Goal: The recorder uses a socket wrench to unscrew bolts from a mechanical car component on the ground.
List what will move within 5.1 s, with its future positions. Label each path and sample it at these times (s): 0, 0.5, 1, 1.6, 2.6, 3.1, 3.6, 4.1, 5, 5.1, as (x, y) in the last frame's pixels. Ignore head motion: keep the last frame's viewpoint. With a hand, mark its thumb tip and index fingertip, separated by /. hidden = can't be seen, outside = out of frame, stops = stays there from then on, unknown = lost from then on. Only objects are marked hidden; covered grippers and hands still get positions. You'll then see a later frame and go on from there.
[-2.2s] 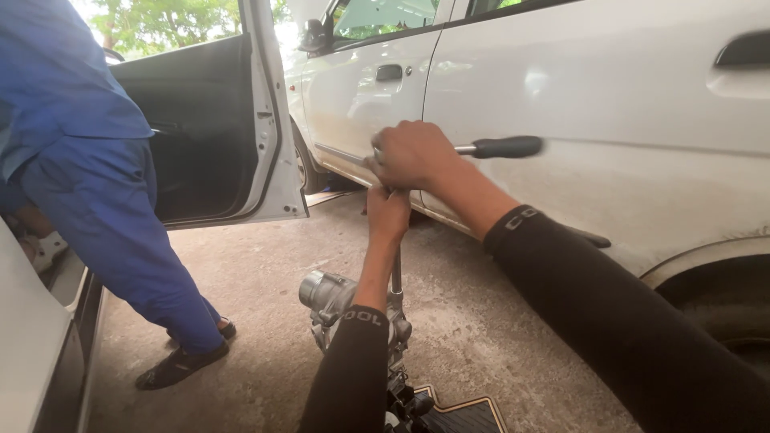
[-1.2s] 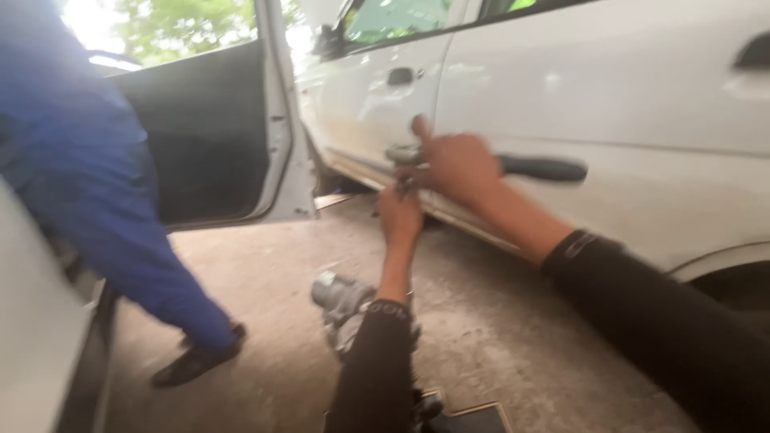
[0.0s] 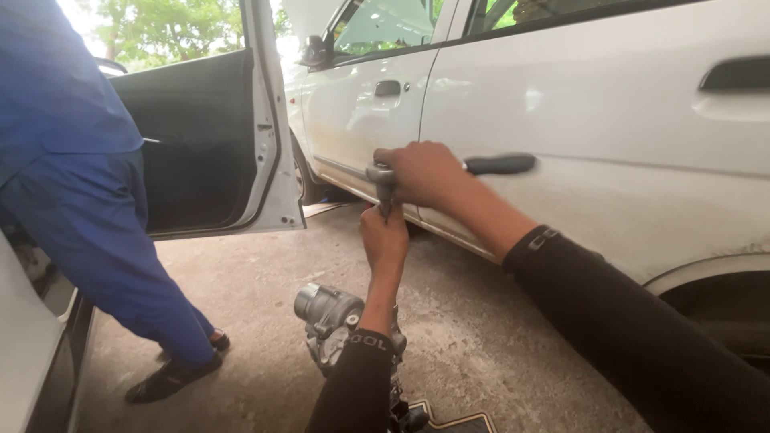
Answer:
ratchet socket wrench with black handle and extension bar: (383, 174) (379, 148) (327, 189) (319, 196) (295, 197) (318, 197) (328, 198) (326, 198) (319, 191) (324, 190)
left hand: (399, 194)/(398, 225) (390, 175)/(384, 200) (345, 210)/(343, 245) (338, 211)/(338, 256) (328, 218)/(331, 258) (340, 220)/(341, 258) (346, 218)/(347, 265) (346, 224)/(343, 262) (342, 215)/(345, 256) (346, 216)/(341, 261)
right hand: (390, 199)/(383, 177) (391, 177)/(378, 141) (344, 212)/(330, 181) (330, 211)/(303, 177) (312, 210)/(321, 195) (328, 218)/(329, 184) (334, 221)/(332, 192) (341, 213)/(336, 191) (338, 215)/(314, 175) (343, 203)/(322, 171)

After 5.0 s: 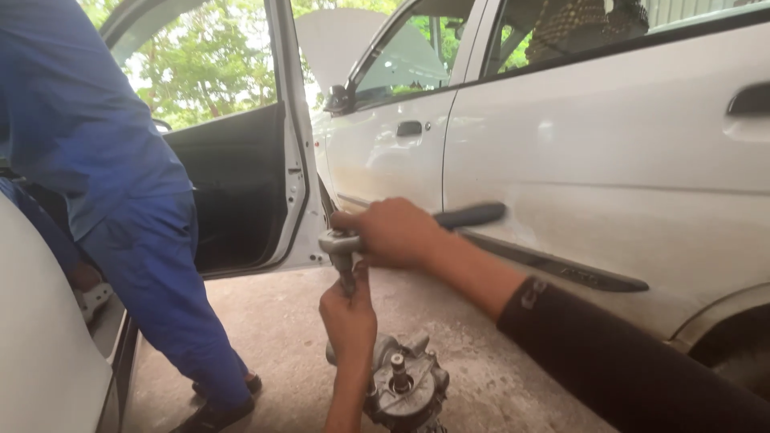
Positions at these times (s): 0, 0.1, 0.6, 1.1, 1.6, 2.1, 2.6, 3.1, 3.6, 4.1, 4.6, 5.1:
ratchet socket wrench with black handle and extension bar: (340, 242) (346, 241) (343, 237) (345, 242) (347, 238) (340, 242) (353, 235) (349, 236) (327, 239) (323, 237) (329, 231) (333, 234)
left hand: (364, 264)/(368, 303) (367, 264)/(364, 308) (366, 263)/(365, 307) (369, 269)/(364, 316) (371, 270)/(366, 314) (366, 272)/(366, 316) (374, 270)/(371, 312) (369, 273)/(370, 316) (354, 274)/(357, 319) (356, 274)/(360, 314) (356, 271)/(365, 311) (360, 277)/(366, 309)
right hand: (360, 264)/(336, 227) (364, 253)/(343, 223) (367, 253)/(342, 222) (363, 256)/(342, 228) (366, 251)/(349, 222) (362, 250)/(356, 236) (370, 250)/(359, 222) (363, 251)/(353, 222) (355, 252)/(345, 233) (352, 261)/(340, 225) (350, 249)/(354, 222) (348, 245)/(356, 227)

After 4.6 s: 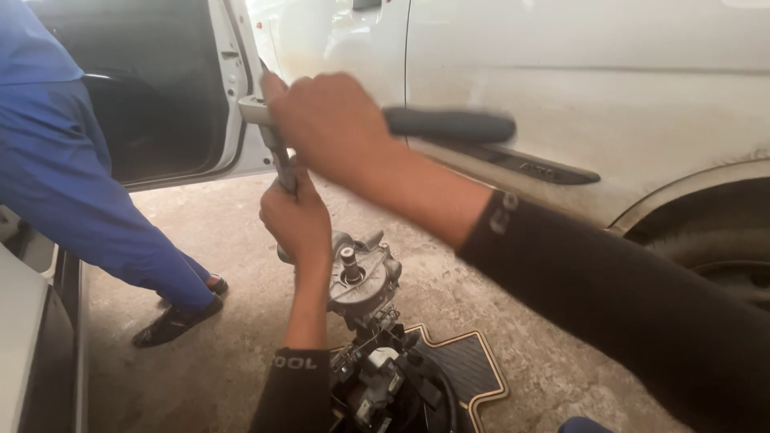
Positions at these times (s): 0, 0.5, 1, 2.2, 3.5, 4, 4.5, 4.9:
ratchet socket wrench with black handle and extension bar: (260, 111) (265, 114) (242, 118) (247, 121) (262, 119) (269, 116) (274, 109) (262, 112)
left hand: (299, 160)/(313, 203) (304, 165)/(315, 201) (300, 166)/(308, 213) (295, 170)/(303, 218) (304, 180)/(309, 226) (312, 178)/(313, 225) (312, 176)/(316, 222) (302, 179)/(311, 223)
right hand: (287, 132)/(289, 99) (284, 127)/(293, 105) (269, 135)/(273, 109) (277, 134)/(263, 106) (288, 138)/(287, 109) (297, 134)/(279, 104) (294, 130)/(303, 106) (288, 129)/(285, 98)

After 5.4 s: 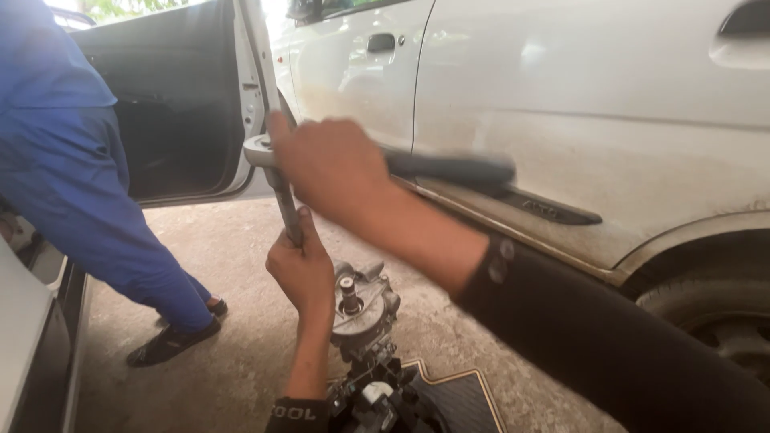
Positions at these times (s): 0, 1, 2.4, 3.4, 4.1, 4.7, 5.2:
ratchet socket wrench with black handle and extension bar: (263, 152) (285, 148) (298, 144) (261, 154) (275, 156) (286, 149) (282, 144)
left hand: (306, 211)/(319, 251) (313, 212)/(322, 256) (331, 216)/(315, 249) (299, 166)/(286, 183) (290, 171)/(262, 156) (302, 160)/(282, 145) (304, 148)/(292, 142)
right hand: (293, 163)/(294, 137) (299, 162)/(319, 155) (309, 156)/(312, 118) (269, 178)/(256, 149) (290, 125)/(287, 135) (290, 147)/(296, 134) (307, 130)/(300, 126)

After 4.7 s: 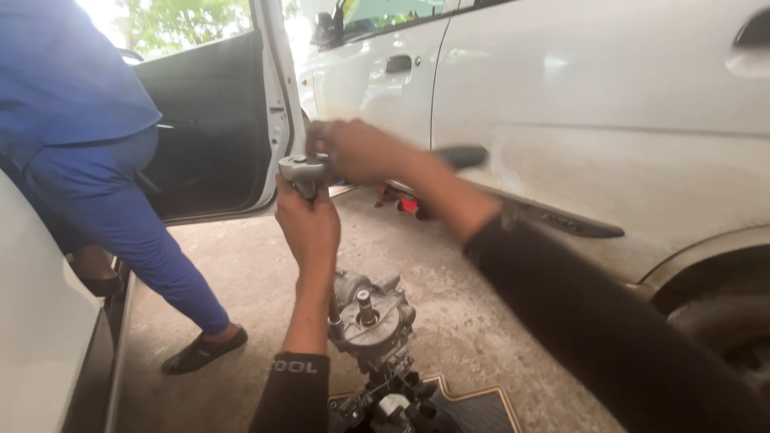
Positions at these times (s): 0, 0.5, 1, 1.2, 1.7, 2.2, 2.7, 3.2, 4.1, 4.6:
ratchet socket wrench with black handle and extension bar: (304, 168) (301, 164) (287, 161) (301, 165) (314, 165) (311, 165) (293, 162) (291, 163) (305, 163) (314, 169)
left hand: (319, 179)/(301, 164) (322, 167)/(311, 162) (328, 178)/(298, 173) (329, 195)/(332, 205) (343, 190)/(337, 188) (331, 177)/(328, 174) (316, 174)/(309, 179) (320, 184)/(300, 169) (328, 173)/(335, 188) (339, 186)/(341, 203)
right hand: (308, 166)/(314, 154) (325, 150)/(318, 147) (263, 168)/(304, 168) (283, 186)/(291, 163) (288, 193)/(316, 181) (292, 163)/(322, 165) (266, 167)/(323, 175) (276, 175)/(309, 171) (284, 170)/(312, 167) (289, 184)/(309, 167)

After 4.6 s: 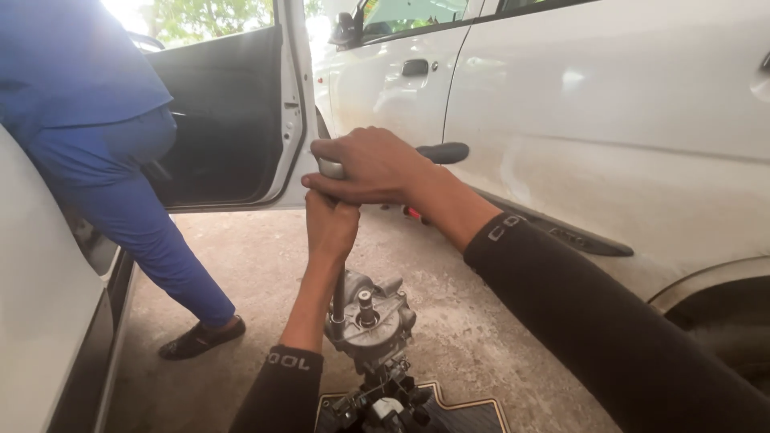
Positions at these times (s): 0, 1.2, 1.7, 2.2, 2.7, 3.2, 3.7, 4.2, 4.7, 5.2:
ratchet socket wrench with black handle and extension bar: (331, 167) (310, 170) (316, 169) (316, 172) (333, 174) (341, 182) (341, 183) (333, 182) (331, 181) (321, 172)
left hand: (355, 187)/(355, 205) (331, 196)/(334, 212) (337, 200)/(339, 216) (344, 199)/(344, 231) (361, 203)/(355, 232) (364, 218)/(355, 244) (359, 207)/(355, 223) (357, 211)/(349, 225) (360, 207)/(346, 234) (346, 204)/(350, 228)
right hand: (304, 182)/(325, 165) (299, 176)/(318, 178) (318, 178)/(327, 177) (310, 184)/(324, 174) (310, 188)/(333, 171) (309, 208)/(340, 184) (308, 211)/(337, 183) (300, 216)/(333, 182) (299, 208)/(331, 183) (294, 192)/(326, 178)

